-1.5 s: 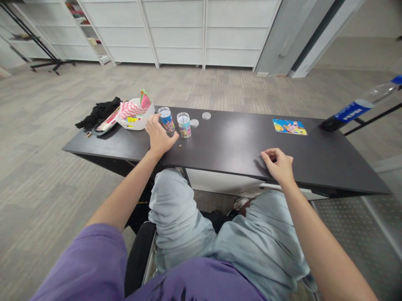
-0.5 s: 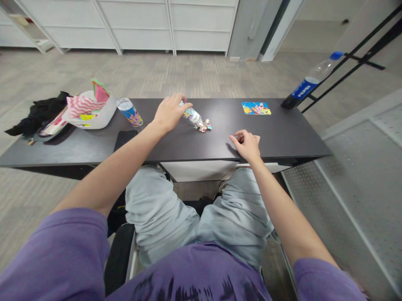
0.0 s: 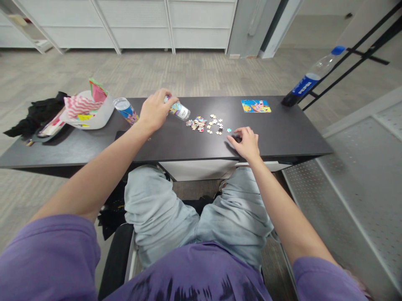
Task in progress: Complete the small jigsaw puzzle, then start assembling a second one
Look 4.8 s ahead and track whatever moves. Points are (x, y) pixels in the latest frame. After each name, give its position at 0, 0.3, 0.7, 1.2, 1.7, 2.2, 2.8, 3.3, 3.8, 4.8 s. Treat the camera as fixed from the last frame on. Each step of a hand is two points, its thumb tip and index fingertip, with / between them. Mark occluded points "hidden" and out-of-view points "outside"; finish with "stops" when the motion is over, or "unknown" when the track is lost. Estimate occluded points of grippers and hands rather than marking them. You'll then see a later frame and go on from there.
teal cartoon puzzle tube: (178, 110) (168, 109) (159, 125) (153, 119) stops
pile of small jigsaw pieces: (203, 125) (203, 125) (203, 125) (203, 125) (205, 124) (212, 120) (211, 119) (209, 119) (210, 120) (207, 115)
left hand: (169, 106)/(177, 101) (163, 118)/(164, 103) (167, 132)/(159, 121) (166, 132)/(143, 116) (198, 132)/(194, 118) (209, 118)/(207, 109) (212, 116)/(209, 114) (210, 113)/(207, 111) (216, 132)/(215, 118) (225, 123)/(206, 109)
right hand: (228, 137)/(232, 135) (224, 138)/(230, 126) (222, 139)/(226, 127) (218, 141)/(219, 127) (220, 124)/(218, 126) (213, 107)/(216, 112) (211, 104)/(214, 108) (209, 110)/(212, 110) (216, 107)/(216, 102) (216, 103)/(218, 100)

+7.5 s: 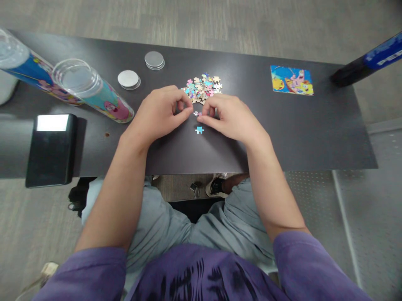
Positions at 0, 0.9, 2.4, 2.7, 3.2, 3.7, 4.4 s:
light blue jigsaw piece: (199, 130) (181, 138) stops
teal green jigsaw piece: hidden hidden (201, 124) (185, 130) (178, 127) stops
pale pink jigsaw piece: (197, 113) (232, 117) stops
orange patterned jigsaw piece: hidden hidden hidden hidden (220, 117) (216, 120) (230, 100)
left hand: (188, 113)/(189, 112) (186, 133)/(175, 122) (198, 121)/(190, 120) (185, 128)/(178, 121) (182, 119)/(177, 120) (190, 109)/(193, 97) (194, 90)/(196, 89)
right hand: (200, 119)/(202, 120) (231, 115)/(223, 111) (222, 105)/(225, 103) (225, 109)/(221, 99) (219, 113)/(218, 105) (217, 125)/(216, 120) (233, 103)/(229, 103)

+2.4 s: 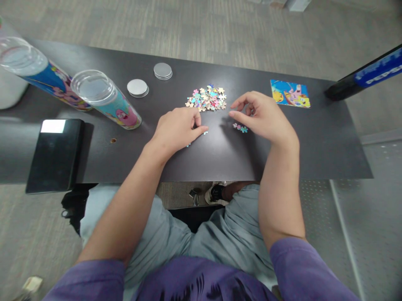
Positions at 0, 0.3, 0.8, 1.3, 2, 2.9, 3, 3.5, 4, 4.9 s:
teal green jigsaw piece: (205, 132) (190, 138) (184, 134) stops
orange patterned jigsaw piece: hidden hidden (223, 126) (220, 129) (234, 110) (241, 120) stops
purple jigsaw piece: hidden hidden hidden hidden hidden hidden hidden (224, 115) (230, 117) (231, 119)
left hand: (203, 129)/(195, 127) (190, 135)/(183, 129) (187, 127)/(182, 127) (195, 117)/(198, 106) (200, 100)/(201, 98) (200, 103)/(200, 100) (204, 106)/(203, 104) (217, 120)/(216, 117) (206, 110)/(206, 102) (214, 123)/(212, 120)
right hand: (226, 115)/(229, 113) (228, 118)/(224, 109) (222, 121)/(221, 115) (220, 133)/(220, 129) (236, 113)/(233, 113) (243, 121)/(236, 118) (242, 118)/(236, 113) (225, 113)/(228, 117) (232, 113)/(234, 117) (214, 112)/(222, 117)

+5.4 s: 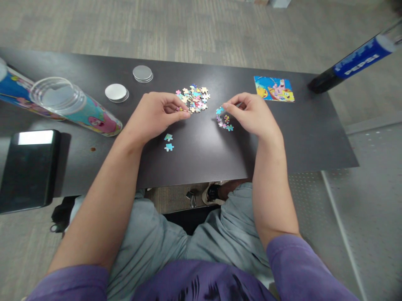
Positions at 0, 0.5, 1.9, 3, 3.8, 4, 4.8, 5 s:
turquoise jigsaw piece: (220, 110) (236, 111) (235, 119) stops
left hand: (191, 116)/(187, 114) (191, 116)/(190, 115) (191, 110)/(199, 102) (212, 118)/(199, 111) (181, 114)/(183, 107) (179, 111)/(180, 101) (182, 113)/(185, 113) (193, 109)/(189, 114)
right hand: (222, 106)/(226, 111) (238, 108)/(239, 114) (221, 110)/(225, 102) (193, 115)/(204, 117) (237, 107)/(239, 110) (240, 112)/(242, 113) (230, 107)/(234, 108) (219, 109)/(222, 110)

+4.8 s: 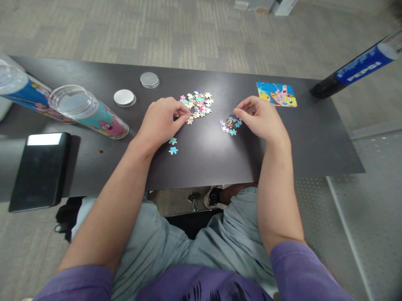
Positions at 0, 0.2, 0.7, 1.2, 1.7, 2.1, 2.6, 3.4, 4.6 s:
pink and blue jigsaw piece: hidden hidden (220, 134) (225, 142) (225, 142) (225, 142) hidden hidden hidden
teal green jigsaw piece: hidden hidden hidden hidden (183, 119) (184, 121) (185, 124) (194, 125) (182, 115)
left hand: (186, 118)/(189, 117) (197, 114)/(193, 118) (191, 125)/(190, 118) (193, 130)/(193, 128) (181, 121)/(182, 118) (183, 124)/(182, 121) (183, 126)/(185, 123) (193, 127)/(191, 125) (179, 116)/(175, 117)
right hand: (233, 112)/(237, 113) (223, 114)/(225, 115) (221, 131)/(226, 134) (219, 128)/(223, 130) (196, 133)/(201, 133) (231, 120)/(235, 122) (218, 158)/(214, 140) (230, 148)/(230, 138) (249, 127)/(252, 137)

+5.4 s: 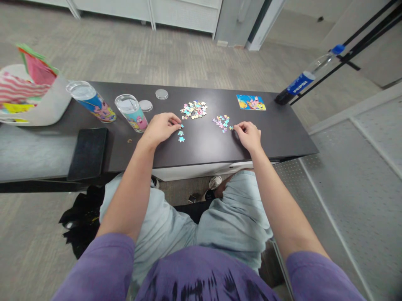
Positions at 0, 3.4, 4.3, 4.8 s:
right hand: (235, 126)/(235, 133) (233, 126)/(236, 132) (201, 119)/(198, 118) (199, 122)/(196, 121)

